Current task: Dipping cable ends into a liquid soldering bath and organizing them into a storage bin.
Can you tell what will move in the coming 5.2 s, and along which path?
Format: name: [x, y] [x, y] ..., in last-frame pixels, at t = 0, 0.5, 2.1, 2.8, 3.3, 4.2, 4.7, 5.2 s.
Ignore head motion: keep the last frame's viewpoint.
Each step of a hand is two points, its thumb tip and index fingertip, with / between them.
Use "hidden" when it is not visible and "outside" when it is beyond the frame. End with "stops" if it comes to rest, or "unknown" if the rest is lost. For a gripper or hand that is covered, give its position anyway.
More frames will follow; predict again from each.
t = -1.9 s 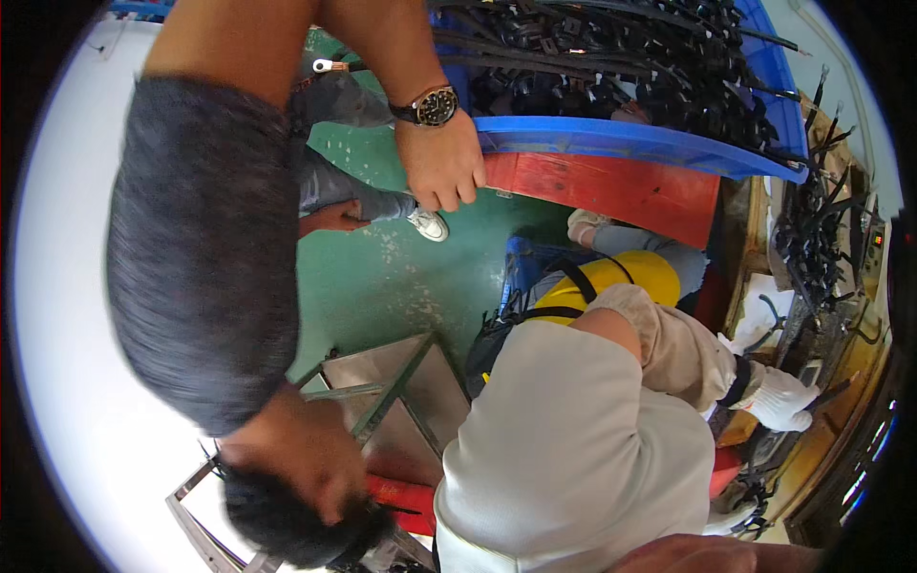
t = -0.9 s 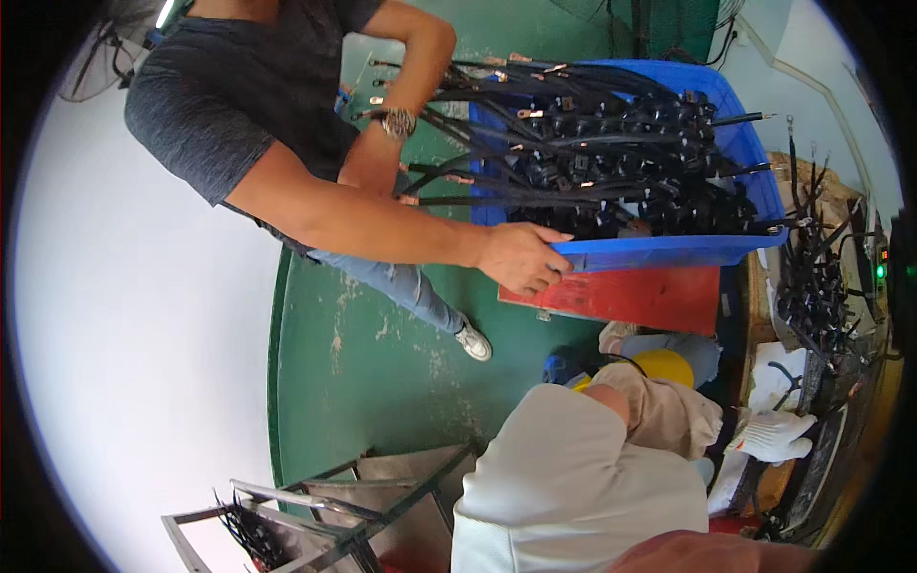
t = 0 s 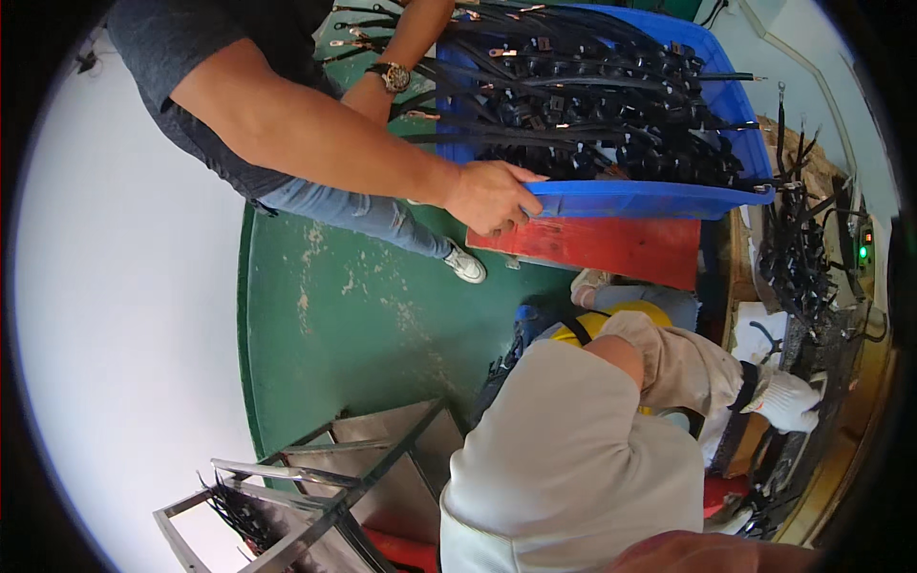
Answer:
black cable assembly with ring terminals: [759, 504] [751, 533] [728, 481] [728, 479] [733, 477] [721, 486] [716, 499] [718, 499]
left hand: [806, 421]/[796, 408] [747, 364]/[738, 353] [485, 417]/[490, 412] [456, 347]/[469, 356] [498, 338]/[503, 337] [679, 395]/[676, 385] [743, 360]/[728, 382] [746, 375]/[734, 392]
right hand: [735, 490]/[744, 454] [744, 546]/[752, 529] [724, 488]/[731, 475] [716, 501]/[722, 488] [720, 477]/[732, 471] [708, 487]/[716, 485] [695, 499]/[704, 492] [700, 502]/[713, 495]

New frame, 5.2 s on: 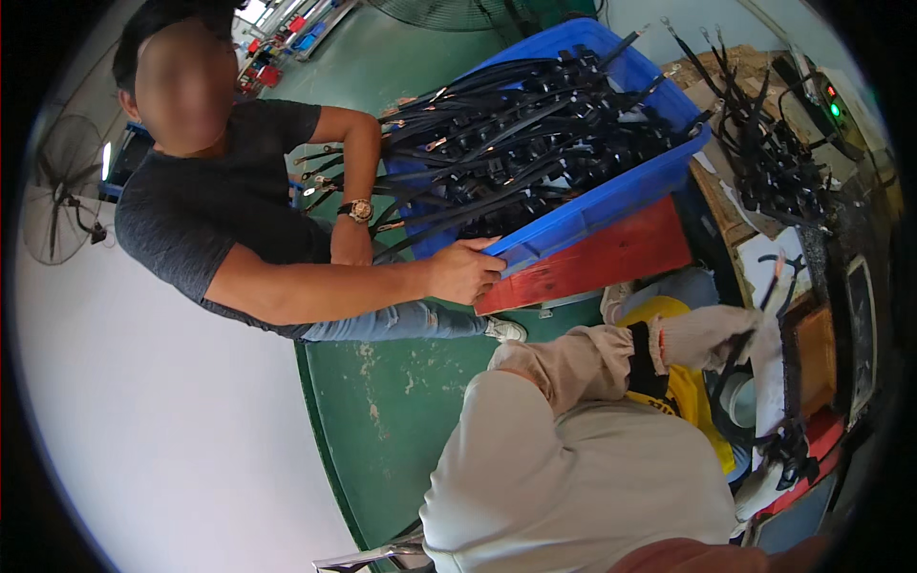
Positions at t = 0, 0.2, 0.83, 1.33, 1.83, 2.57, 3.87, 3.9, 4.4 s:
black cable assembly with ring terminals: [788, 447] [784, 451] [780, 459] [788, 452] [788, 451] [825, 445] [825, 390] stops
left hand: [756, 316]/[750, 339] [725, 246]/[740, 268] [726, 229]/[727, 250] [744, 376]/[744, 322] [735, 369]/[740, 323] [566, 299]/[568, 303] [505, 366]/[528, 375] [504, 360]/[532, 376] [532, 334]/[550, 356]
right hand: [780, 456]/[791, 442] [774, 459]/[791, 441] [761, 463]/[782, 448] [773, 452]/[786, 444] [775, 457]/[788, 448] [808, 454]/[815, 442] [797, 399]/[808, 396] [795, 398]/[807, 395] [799, 410]/[813, 392]

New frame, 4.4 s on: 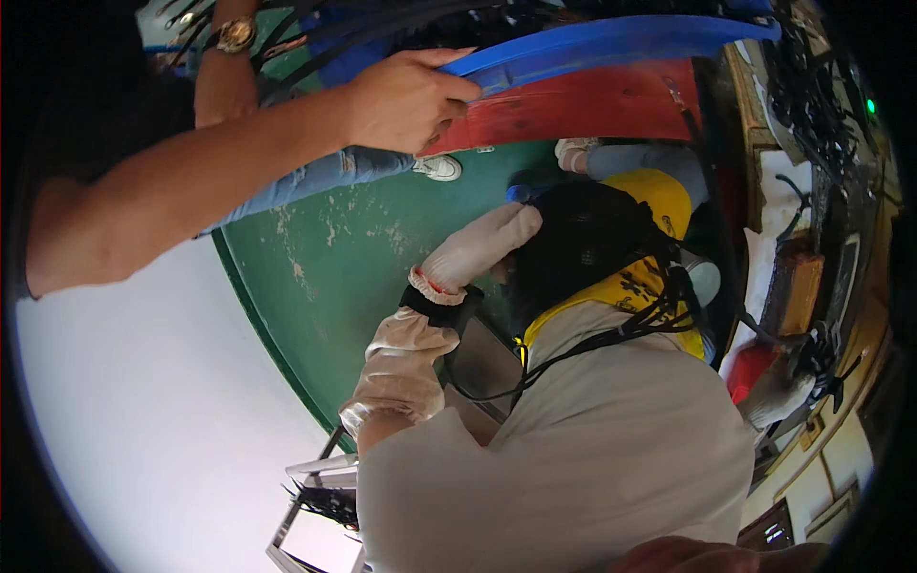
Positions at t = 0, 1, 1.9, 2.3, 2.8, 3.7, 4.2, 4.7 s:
black cable assembly with ring terminals: [817, 351] [798, 359] [793, 353] [786, 361] [772, 352] [779, 355] [771, 364] [772, 383]
left hand: [532, 199]/[536, 223] [541, 247]/[549, 199] [545, 244]/[547, 201] [555, 244]/[542, 202] [541, 216]/[537, 200] [600, 201]/[587, 195] [480, 243]/[483, 243] [730, 147]/[713, 169]
right hand: [789, 352]/[804, 341] [792, 369]/[801, 351] [789, 377]/[796, 347] [770, 373]/[783, 357] [758, 363]/[769, 348] [769, 371]/[785, 351] [763, 373]/[782, 356] [762, 386]/[783, 379]

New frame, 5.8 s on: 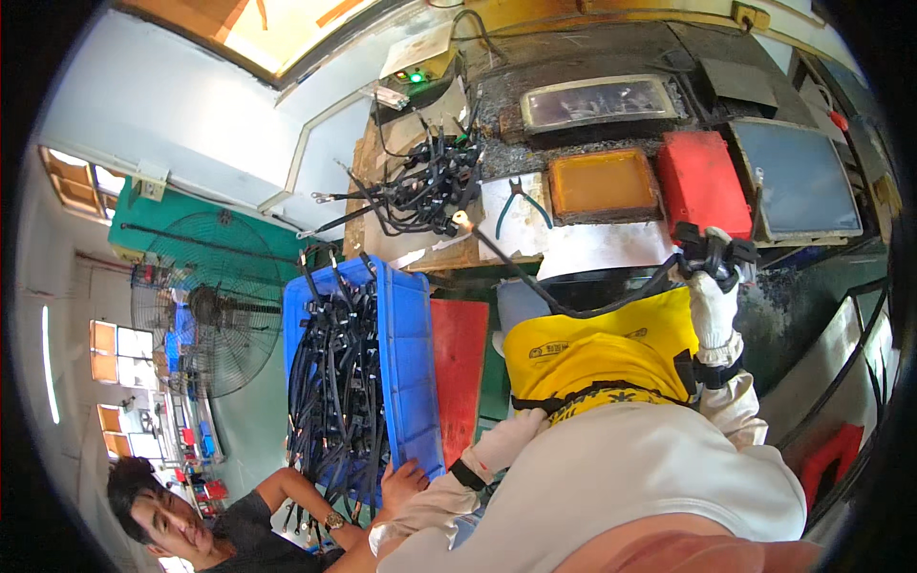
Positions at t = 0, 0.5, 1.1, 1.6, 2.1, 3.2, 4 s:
black cable assembly with ring terminals: [705, 254] [684, 250] [659, 244] [703, 234] [697, 244] [673, 247] [627, 263]
left hand: [549, 432]/[541, 417] [392, 468]/[407, 464] [510, 345]/[519, 334] [547, 297]/[553, 282] [446, 476]/[458, 469] [498, 337]/[505, 326] [545, 288]/[552, 256]
right hand: [696, 276]/[707, 234] [671, 277]/[684, 224] [649, 278]/[661, 219] [702, 255]/[705, 221] [682, 267]/[689, 240] [667, 270]/[674, 231] [643, 275]/[631, 271]

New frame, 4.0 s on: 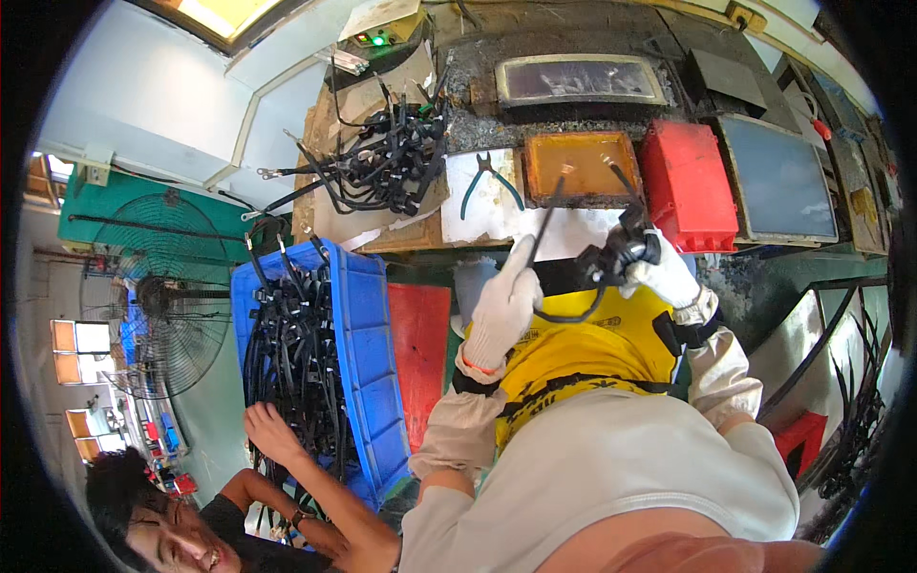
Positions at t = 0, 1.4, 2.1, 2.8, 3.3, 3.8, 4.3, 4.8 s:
black cable assembly with ring terminals: [616, 255] [614, 241] [610, 127] [656, 122] [649, 117] [650, 127] [640, 123] [637, 121]
left hand: [524, 277]/[531, 241] [523, 251]/[527, 232] [525, 192]/[513, 176] [578, 149]/[555, 135] [576, 136]/[556, 127] [575, 143]/[561, 133] [566, 139]/[552, 132] [567, 134]/[556, 130]
right hand: [637, 272]/[619, 263] [627, 242]/[617, 234] [618, 135]/[611, 116] [659, 130]/[655, 119] [657, 120]/[651, 121] [652, 128]/[646, 121] [648, 124]/[643, 120] [647, 123]/[641, 119]

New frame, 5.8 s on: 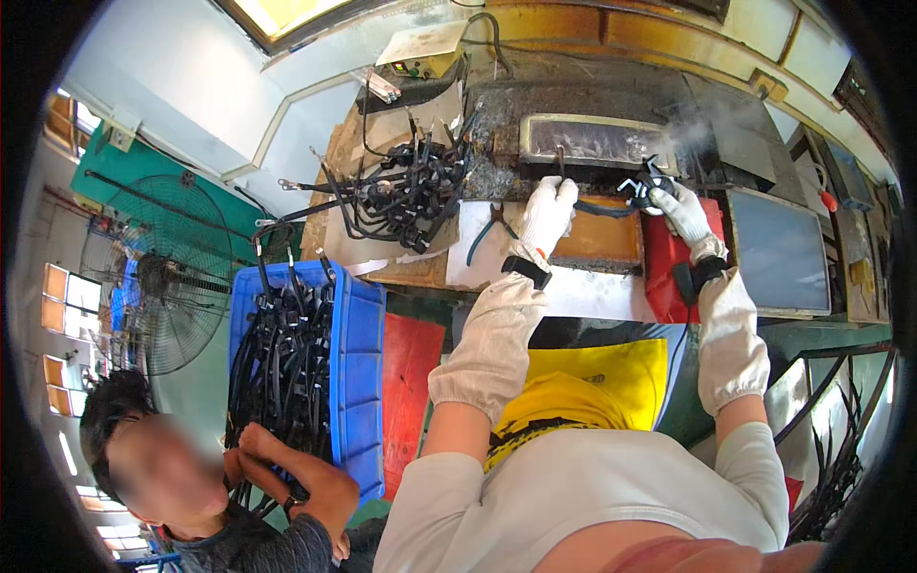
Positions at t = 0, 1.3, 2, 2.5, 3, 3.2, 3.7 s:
black cable assembly with ring terminals: [648, 189] [642, 187] [651, 201] [669, 202] [690, 190] [698, 189] [698, 188]
left hand: [573, 183]/[569, 184] [564, 171]/[569, 185] [571, 188]/[572, 190] [581, 198]/[568, 170] [582, 166]/[566, 144] [515, 180]/[491, 160] [449, 229]/[426, 191]
right hand: [655, 190]/[652, 188] [651, 182]/[651, 193] [660, 197]/[656, 196] [676, 203]/[672, 195] [693, 201]/[692, 182] [697, 196]/[691, 178] [713, 201]/[701, 186]

